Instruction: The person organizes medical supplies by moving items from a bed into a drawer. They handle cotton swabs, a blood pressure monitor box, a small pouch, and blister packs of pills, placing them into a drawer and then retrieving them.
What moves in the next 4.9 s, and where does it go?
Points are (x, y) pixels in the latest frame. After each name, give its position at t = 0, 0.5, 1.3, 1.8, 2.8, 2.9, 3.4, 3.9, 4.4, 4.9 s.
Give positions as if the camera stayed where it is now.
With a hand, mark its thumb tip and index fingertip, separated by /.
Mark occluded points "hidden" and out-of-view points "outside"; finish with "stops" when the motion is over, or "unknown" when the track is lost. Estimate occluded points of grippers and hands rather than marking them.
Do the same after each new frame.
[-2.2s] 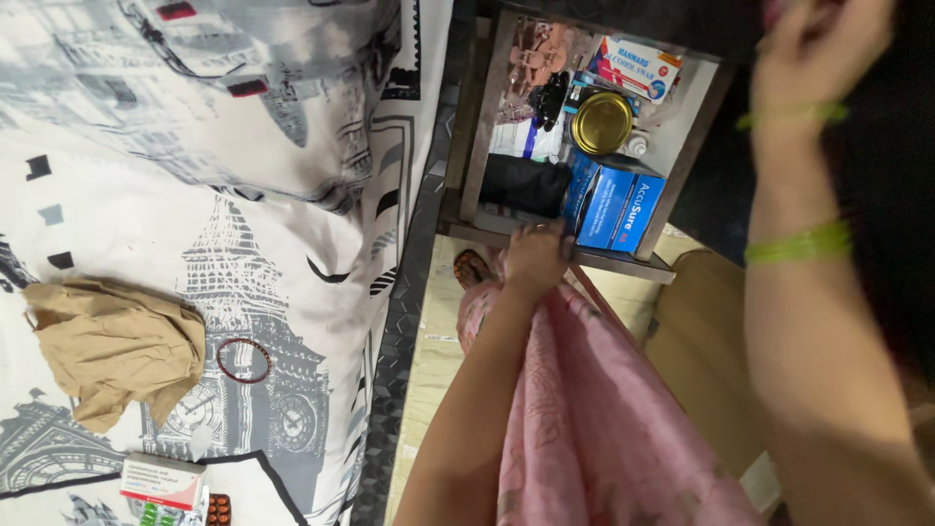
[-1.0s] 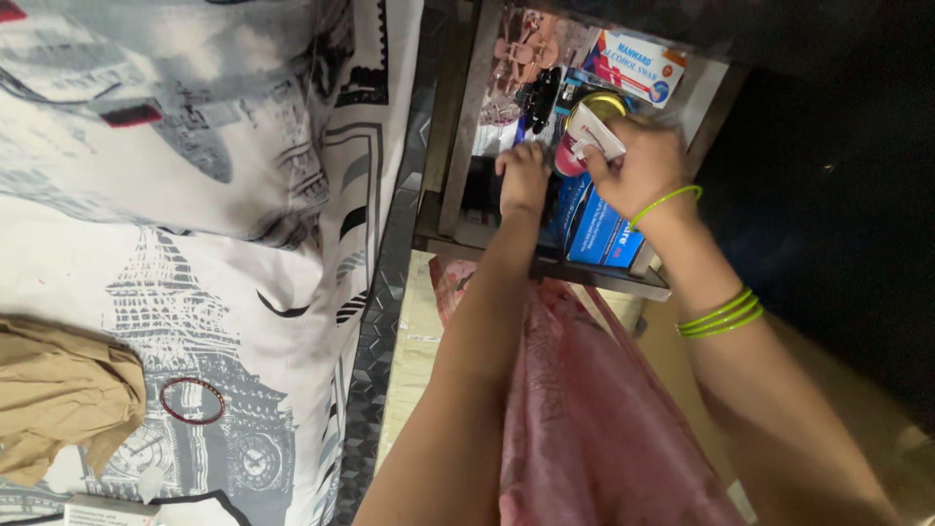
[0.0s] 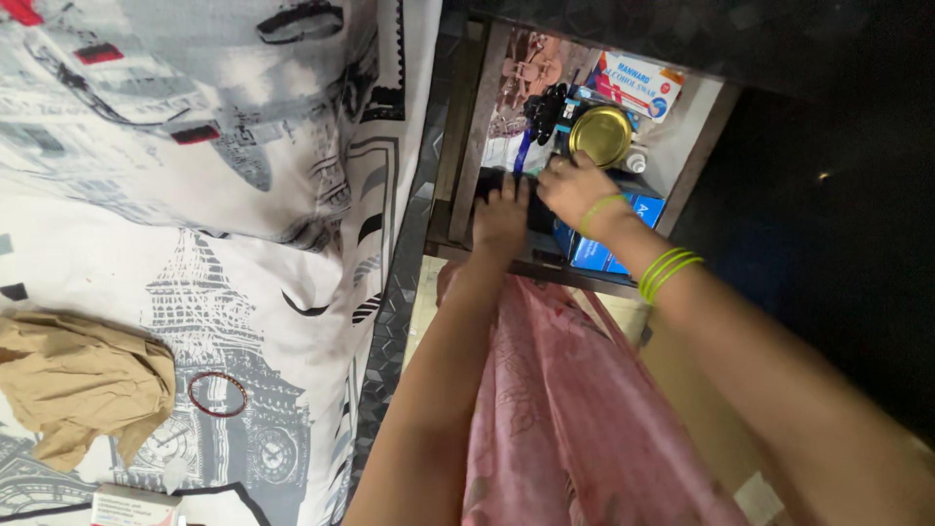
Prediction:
wooden drawer with white front: (584, 158) (584, 158) (575, 159) (577, 155) (618, 50) (625, 44) (641, 31) stops
small grey-white pouch: hidden outside (499, 217) (499, 217) hidden hidden hidden hidden hidden hidden
dark red bangle: (218, 393) (218, 393) (218, 393) (218, 393) (218, 393) (218, 393) (213, 395) (224, 445) (113, 520) (195, 521)
crumpled brown paper bag: (85, 386) (85, 386) (85, 386) (85, 386) (85, 386) (85, 386) (85, 386) (85, 386) (160, 370) (110, 420)
left hand: (517, 223)/(521, 174) (568, 268)/(546, 221) (497, 277)/(479, 242) (477, 255)/(456, 249) (514, 221)/(524, 195) (499, 247)/(509, 218) (237, 423)/(187, 424) (162, 489)/(187, 454) outside outside/(177, 512)
right hand: (556, 200)/(554, 198) outside (539, 271)/(536, 247) (520, 274)/(516, 243) (651, 100)/(647, 66) (631, 102)/(622, 77) (402, 358)/(361, 305) (177, 406)/(162, 359) (213, 384)/(228, 360) outside

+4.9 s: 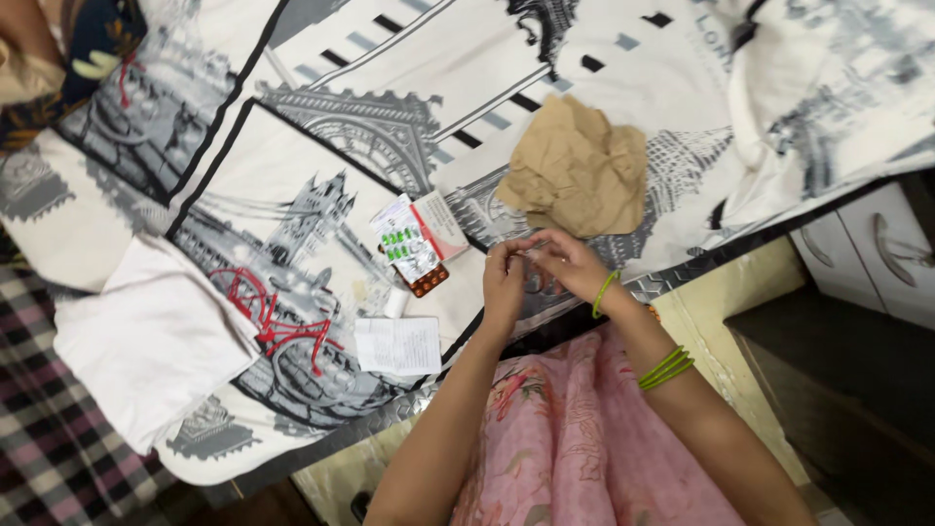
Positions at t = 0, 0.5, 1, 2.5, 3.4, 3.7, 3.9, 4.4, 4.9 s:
dark red bangle: (526, 263) (525, 243) (517, 248) stops
white medicine box with red stripe: (437, 226) (437, 226) (425, 225) (511, 202) (480, 217) (435, 241) (439, 209) (512, 198) (540, 247)
green capsule blister pack: (397, 243) (397, 243) (391, 244) (430, 261) (438, 268) (445, 276) (440, 281) (400, 212) (436, 266)
orange round-pill blister pack: (427, 279) (427, 279) (427, 279) (474, 237) (442, 247) (433, 249) stops
dark brown blister pack: hidden hidden hidden (397, 195) (397, 195) (397, 195) (397, 195) (398, 191) (444, 257)
silver blister pack: (412, 259) (412, 259) (396, 229) (447, 242) (469, 280) stops
left hand: (519, 257)/(523, 247) (413, 278)/(386, 264) (401, 239)/(371, 233) (433, 268)/(435, 264) (432, 270)/(435, 268) (430, 271)/(433, 263) (426, 278)/(429, 268) (411, 206)/(386, 205) (452, 275)/(433, 250)
right hand: (536, 257)/(529, 241) (526, 257)/(535, 219) (425, 240)/(438, 196) (494, 203)/(500, 183) (468, 222)/(469, 202) (441, 252)/(432, 224) (446, 220)/(439, 198) (508, 201)/(501, 178) (534, 247)/(532, 225)

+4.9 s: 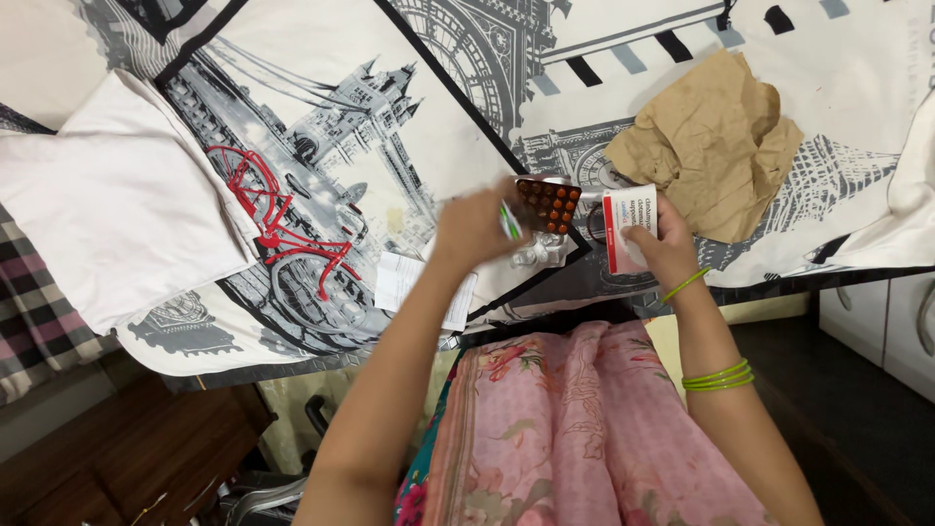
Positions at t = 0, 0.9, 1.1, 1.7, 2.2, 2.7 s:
white medicine box with red stripe: (630, 229) (543, 212) (547, 213) (548, 215) (736, 299) outside
green capsule blister pack: (508, 221) (527, 236) (532, 224) (537, 232) (716, 303) outside
orange round-pill blister pack: (548, 205) (548, 205) (548, 205) (587, 204) (857, 312) hidden
dark brown blister pack: (524, 213) hidden hidden (520, 195) (736, 255) outside
silver blister pack: (544, 247) hidden hidden (533, 274) (696, 348) (923, 406)
left hand: (525, 236)/(509, 200) (517, 206)/(518, 203) (532, 214)/(503, 194) (531, 218)/(521, 203) (711, 287)/(714, 259) outside
right hand: (626, 229)/(629, 202) (561, 222)/(575, 192) (576, 234)/(603, 201) (555, 253)/(588, 203) (765, 282)/(785, 255) outside

